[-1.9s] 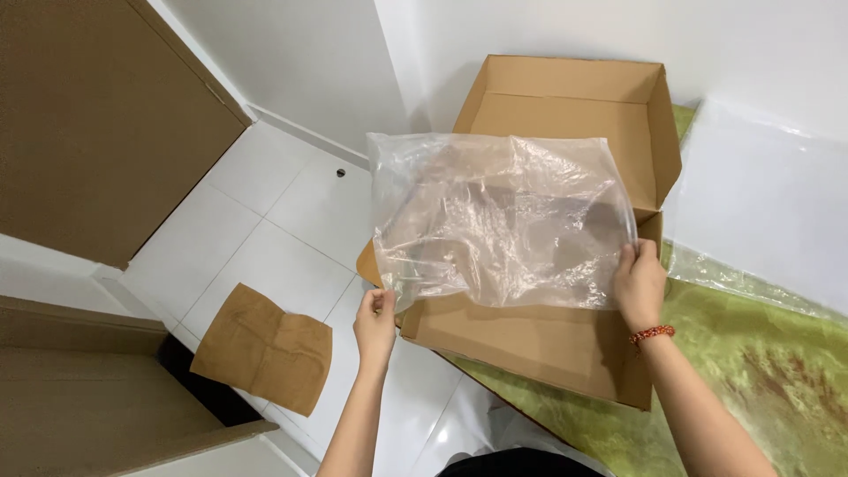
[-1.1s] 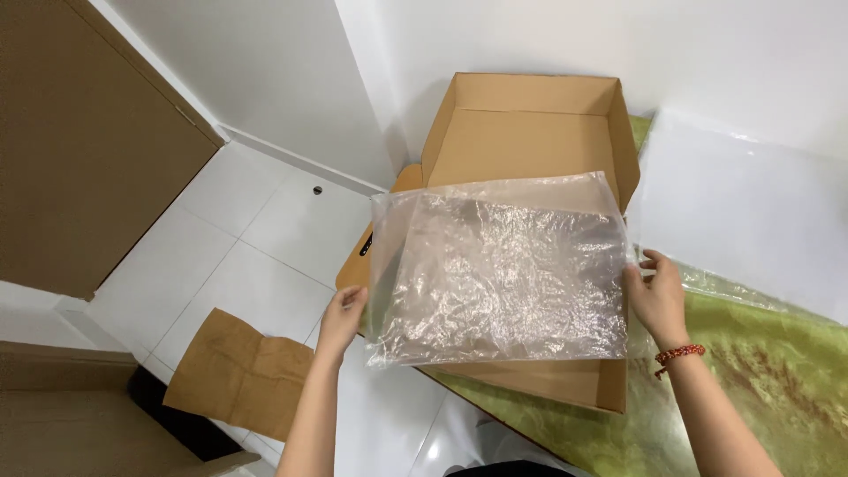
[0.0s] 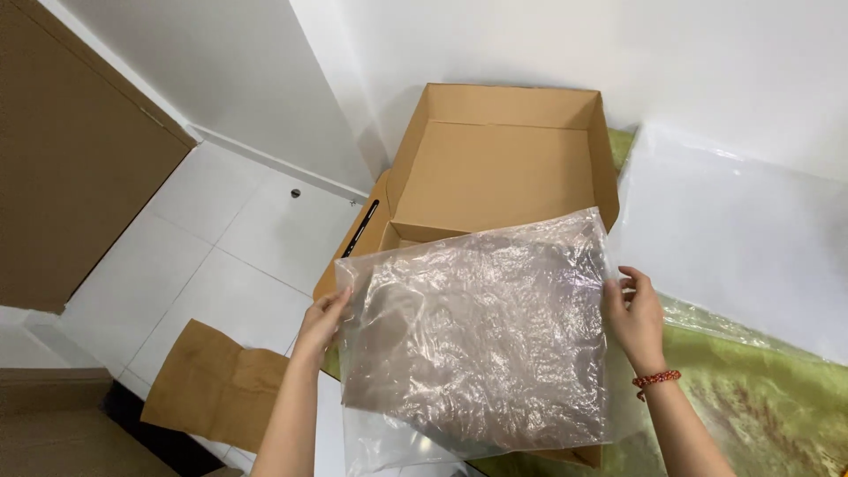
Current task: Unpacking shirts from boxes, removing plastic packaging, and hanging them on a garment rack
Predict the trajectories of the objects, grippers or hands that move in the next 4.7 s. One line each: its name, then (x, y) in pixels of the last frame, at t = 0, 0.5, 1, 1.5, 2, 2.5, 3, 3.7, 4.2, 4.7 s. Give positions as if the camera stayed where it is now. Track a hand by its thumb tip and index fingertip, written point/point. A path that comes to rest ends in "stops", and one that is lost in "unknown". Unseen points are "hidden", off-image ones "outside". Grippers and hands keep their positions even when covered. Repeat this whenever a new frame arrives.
clear plastic bag: (477, 344) (483, 362) (472, 380) (468, 388) (530, 467) (809, 355) (776, 255) (768, 261) (790, 243) (759, 253)
left hand: (352, 286)/(348, 298) (335, 291)/(337, 299) (320, 327)/(305, 320) (357, 412)/(340, 397) (387, 461)/(396, 437) (715, 300)/(725, 276) (647, 259)/(612, 235) (623, 301)/(610, 304) (649, 242)/(630, 239) (548, 313)/(549, 306)
right hand: (609, 283)/(620, 271) (610, 272)/(611, 271) (624, 288)/(622, 287) (624, 425)/(625, 424) outside outside outside outside (837, 336)/(827, 338) (694, 311)/(678, 311)

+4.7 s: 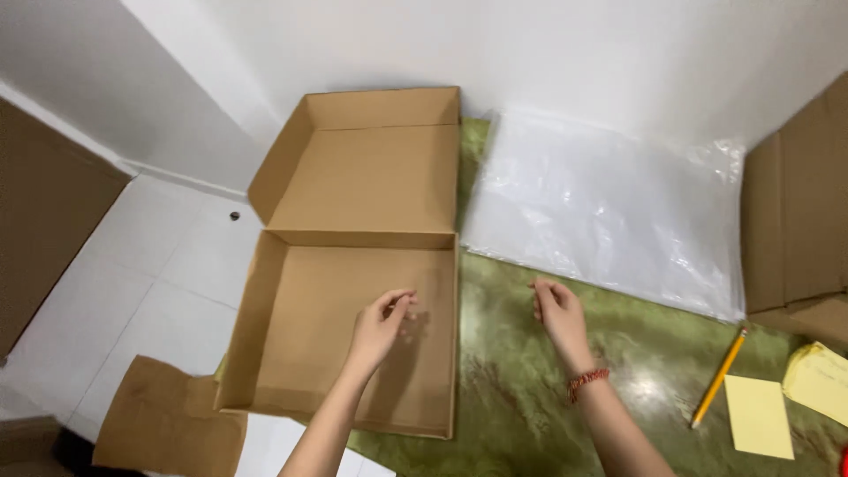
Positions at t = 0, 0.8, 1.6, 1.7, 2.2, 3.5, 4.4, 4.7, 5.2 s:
brown cardboard box with hinged lid: (358, 245) (369, 252) (323, 294) (271, 348) (297, 305) (263, 291) (265, 216) (266, 204) (271, 189)
left hand: (406, 300)/(413, 293) (379, 392)/(370, 357) (155, 334)/(162, 319) (107, 347)/(127, 328) (136, 391)/(178, 369) outside/(73, 299) (4, 225)/(88, 203) outside/(96, 188) outside/(95, 177)
right hand: (540, 281)/(531, 283) (454, 204)/(464, 218) (410, 297)/(450, 266) (399, 326)/(439, 276) (408, 350)/(404, 335) (402, 266)/(402, 226) (383, 159)/(399, 125) (379, 131)/(391, 116) (396, 93)/(395, 109)

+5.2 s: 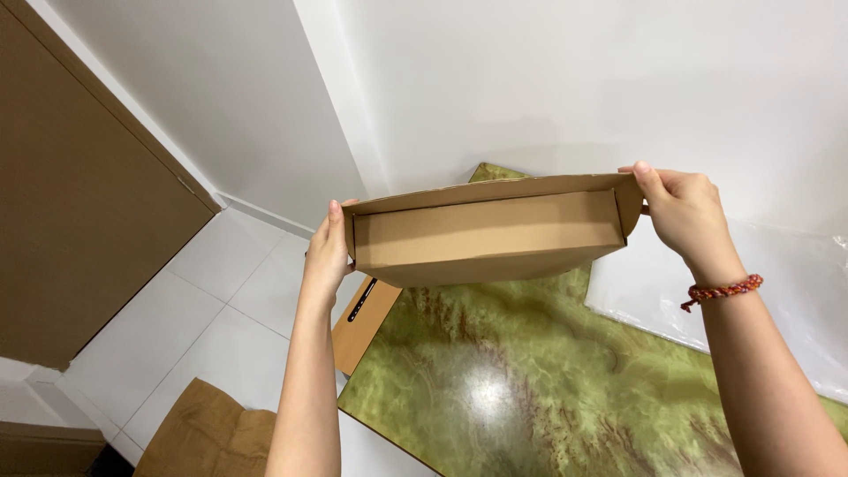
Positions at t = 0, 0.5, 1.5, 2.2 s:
left hand: (332, 200)/(362, 204) (377, 238)/(352, 215) outside unknown
right hand: (639, 165)/(618, 177) (605, 218)/(633, 185) unknown

